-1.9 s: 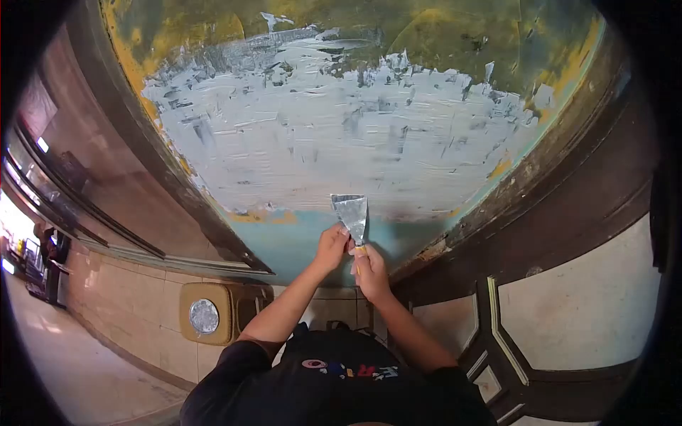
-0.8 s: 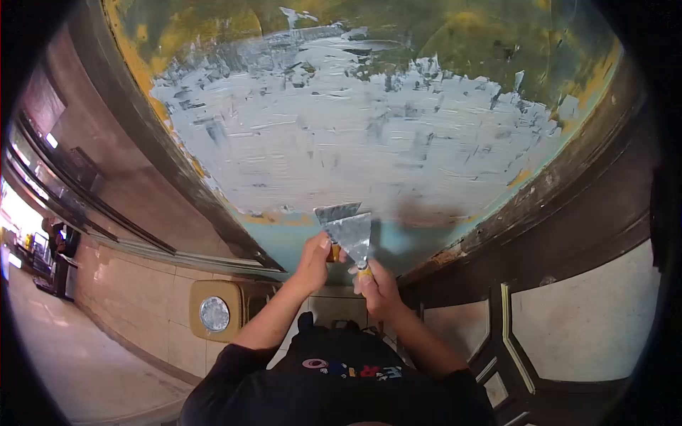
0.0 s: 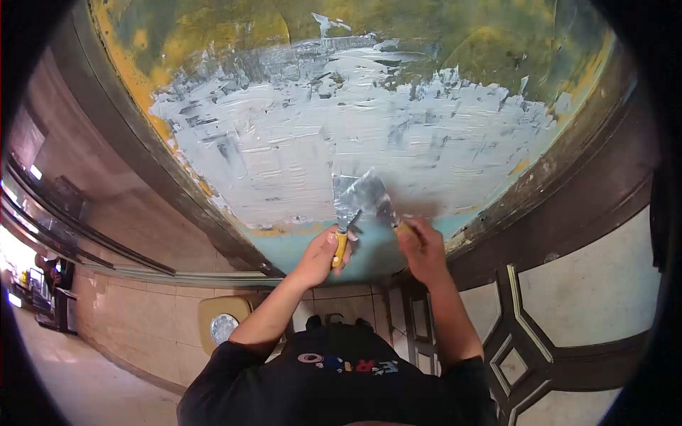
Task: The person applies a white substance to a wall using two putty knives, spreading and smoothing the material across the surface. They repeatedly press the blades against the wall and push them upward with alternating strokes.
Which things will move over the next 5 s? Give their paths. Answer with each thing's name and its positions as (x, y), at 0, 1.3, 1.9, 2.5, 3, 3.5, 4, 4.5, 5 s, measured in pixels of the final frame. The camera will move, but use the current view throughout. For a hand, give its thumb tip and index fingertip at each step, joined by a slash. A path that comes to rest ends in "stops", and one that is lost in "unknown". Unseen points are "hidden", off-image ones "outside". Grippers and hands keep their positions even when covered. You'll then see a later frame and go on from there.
yellow-handled putty knife: (344, 218) (348, 214) (347, 219) (345, 232) (339, 253) (332, 221) (332, 225) (333, 238) (332, 267)
yellow-handled putty knife: (389, 216) (395, 206) (395, 214) (383, 227) (373, 257) (372, 222) (371, 220) (369, 233) (385, 271)
left hand: (331, 231)/(352, 240) (336, 222)/(358, 227) (338, 227)/(357, 232) (335, 235)/(352, 245) (326, 250)/(340, 262) (319, 223)/(336, 236) (319, 227)/(337, 240) (323, 239)/(339, 248) (333, 286)/(322, 282)
right hand: (402, 234)/(400, 230) (411, 216)/(423, 209) (407, 222)/(418, 215) (396, 237)/(407, 230) (385, 269)/(393, 257) (389, 235)/(401, 226) (387, 228)/(399, 223) (380, 241)/(391, 235) (395, 285)/(395, 272)

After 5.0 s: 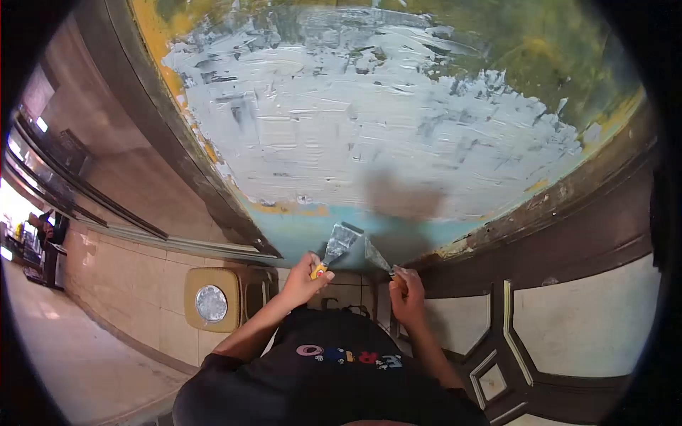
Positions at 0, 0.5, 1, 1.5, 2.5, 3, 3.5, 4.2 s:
yellow-handled putty knife: (331, 253) (338, 253) (336, 266) (307, 276) (266, 231) (320, 200) (346, 211) (385, 224)
yellow-handled putty knife: (386, 266) (397, 252) (364, 244) (344, 239) (342, 219) (382, 237) (382, 255) (453, 233)
left hand: (329, 274)/(318, 268) (333, 274)/(318, 265) (326, 287)/(311, 276) (298, 295)/(286, 286) (266, 248)/(257, 240) (317, 219)/(322, 221) (347, 229)/(350, 229) (387, 234)/(386, 238)
right hand: (394, 282)/(396, 270) (408, 268)/(406, 254) (374, 261)/(369, 248) (348, 253)/(344, 247) (340, 228)/(338, 227) (382, 250)/(370, 246) (383, 268)/(375, 268) (454, 245)/(441, 243)

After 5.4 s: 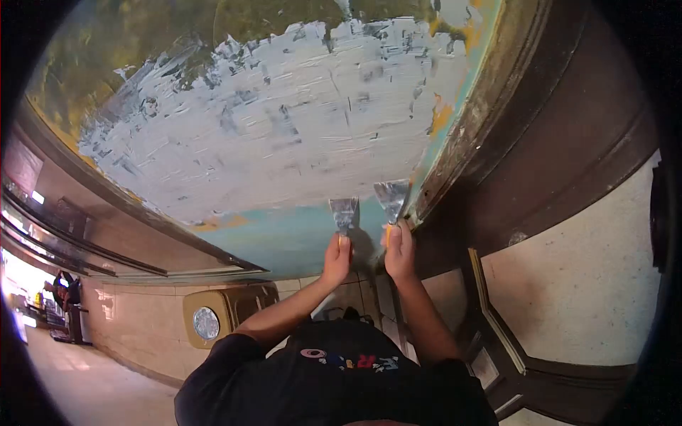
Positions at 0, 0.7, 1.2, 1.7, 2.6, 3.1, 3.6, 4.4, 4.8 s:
yellow-handled putty knife: (342, 225) (311, 200) (277, 236) (261, 255) (215, 259) (215, 250) (229, 229) (214, 232) (198, 235)
yellow-handled putty knife: (392, 215) (377, 221) (354, 249) (332, 235) (323, 275) (292, 255) (123, 227) (138, 203) (237, 246)
left hand: (344, 238)/(347, 245) (312, 212)/(321, 218) (276, 251)/(286, 257) (259, 265)/(265, 270) (204, 274)/(206, 265) (216, 264)/(232, 258) (231, 236)/(244, 227) (215, 250)/(227, 241) (194, 251)/(200, 240)
right hand: (394, 227)/(385, 229) (378, 235)/(371, 235) (355, 258)/(350, 262) (333, 252)/(328, 255) (321, 288)/(324, 288) (291, 270)/(299, 263) (115, 203)/(121, 186) (147, 205)/(145, 185) (246, 255)/(250, 252)

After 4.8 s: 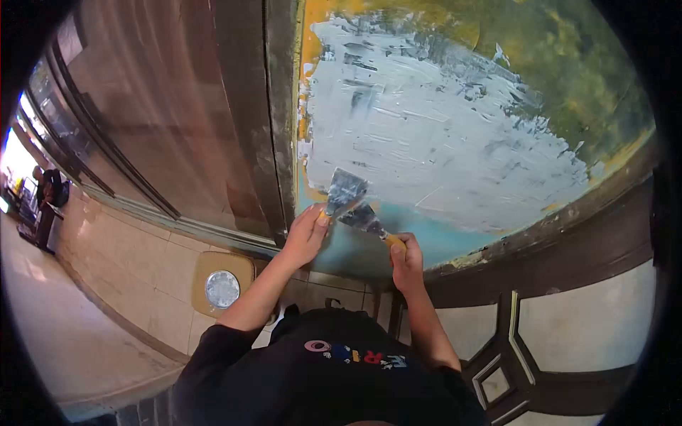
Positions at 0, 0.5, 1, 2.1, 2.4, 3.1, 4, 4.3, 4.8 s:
yellow-handled putty knife: (335, 203) (359, 193) (357, 191) (334, 236) (320, 232) (285, 228) (284, 211) stops
yellow-handled putty knife: (380, 231) (393, 204) (390, 201) (366, 245) (383, 237) (372, 215) (335, 233) (384, 189) (373, 183)
left hand: (326, 218)/(328, 208) (353, 208)/(356, 208) (351, 203)/(359, 207) (327, 245)/(331, 250) (310, 245)/(316, 248) (280, 243)/(290, 243) (281, 224)/(291, 223) stops
right hand: (395, 244)/(389, 241) (407, 219)/(406, 217) (402, 215)/(402, 215) (377, 261)/(374, 259) (384, 255)/(377, 250) (365, 236)/(361, 230) (334, 254)/(331, 256) (371, 207)/(362, 207) (366, 207)/(358, 213)

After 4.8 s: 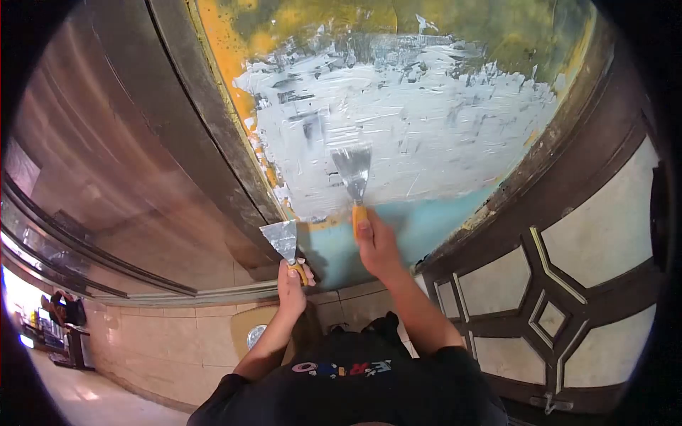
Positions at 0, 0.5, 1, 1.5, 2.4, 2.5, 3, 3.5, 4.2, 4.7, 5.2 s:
yellow-handled putty knife: (290, 256) (296, 255) (291, 254) (290, 253) (284, 253) (288, 253) (292, 252) (286, 256) (289, 257) (308, 248) (318, 262)
yellow-handled putty knife: (358, 196) (357, 188) (356, 172) (357, 179) (345, 197) (345, 199) (347, 218) (342, 208) (351, 230) (355, 247) (354, 219)
left hand: (292, 268)/(303, 261) (296, 268)/(307, 262) (292, 268)/(304, 260) (290, 267)/(301, 259) (284, 266)/(295, 259) (286, 267)/(298, 259) (290, 263)/(302, 258) (285, 268)/(296, 263) (287, 267)/(299, 263) (308, 260)/(315, 256) (318, 273)/(323, 272)
right hand: (361, 222)/(357, 229) (361, 213)/(351, 220) (360, 204)/(353, 209) (362, 215)/(360, 221) (353, 225)/(350, 231) (351, 229)/(350, 236) (352, 241)/(351, 241) (346, 221)/(345, 229) (353, 247)/(348, 248) (359, 263)/(356, 264) (358, 235)/(359, 234)

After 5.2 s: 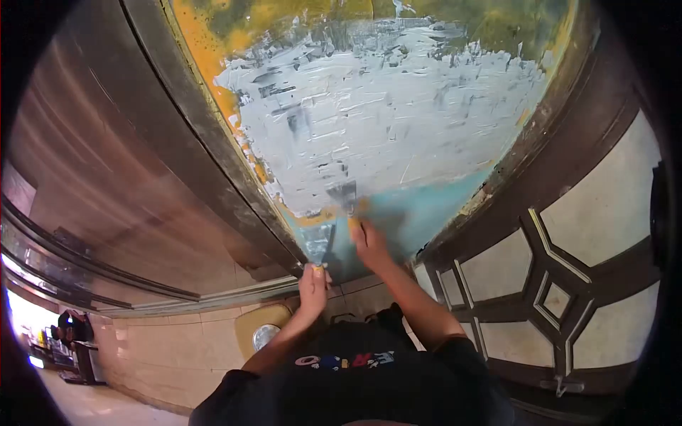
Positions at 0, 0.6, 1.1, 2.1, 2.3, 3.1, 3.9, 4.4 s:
yellow-handled putty knife: (318, 259) (314, 235) (327, 243) (351, 257) (358, 207) (393, 232) (459, 184) (447, 195)
yellow-handled putty knife: (351, 212) (354, 240) (361, 220) (387, 196) (395, 255) (462, 172) (458, 212) (468, 177)
left hand: (318, 269)/(324, 268) (315, 245)/(322, 243) (327, 256)/(329, 258) (351, 269)/(355, 271) (358, 221)/(362, 222) (394, 242)/(394, 246) (463, 194)/(459, 195) (451, 204)/(447, 207)
right hand: (356, 228)/(356, 227) (361, 259)/(359, 262) (368, 236)/(368, 235) (391, 217)/(387, 217) (403, 271)/(397, 272) (469, 188)/(457, 190) (466, 222)/(459, 224) (475, 193)/(469, 191)

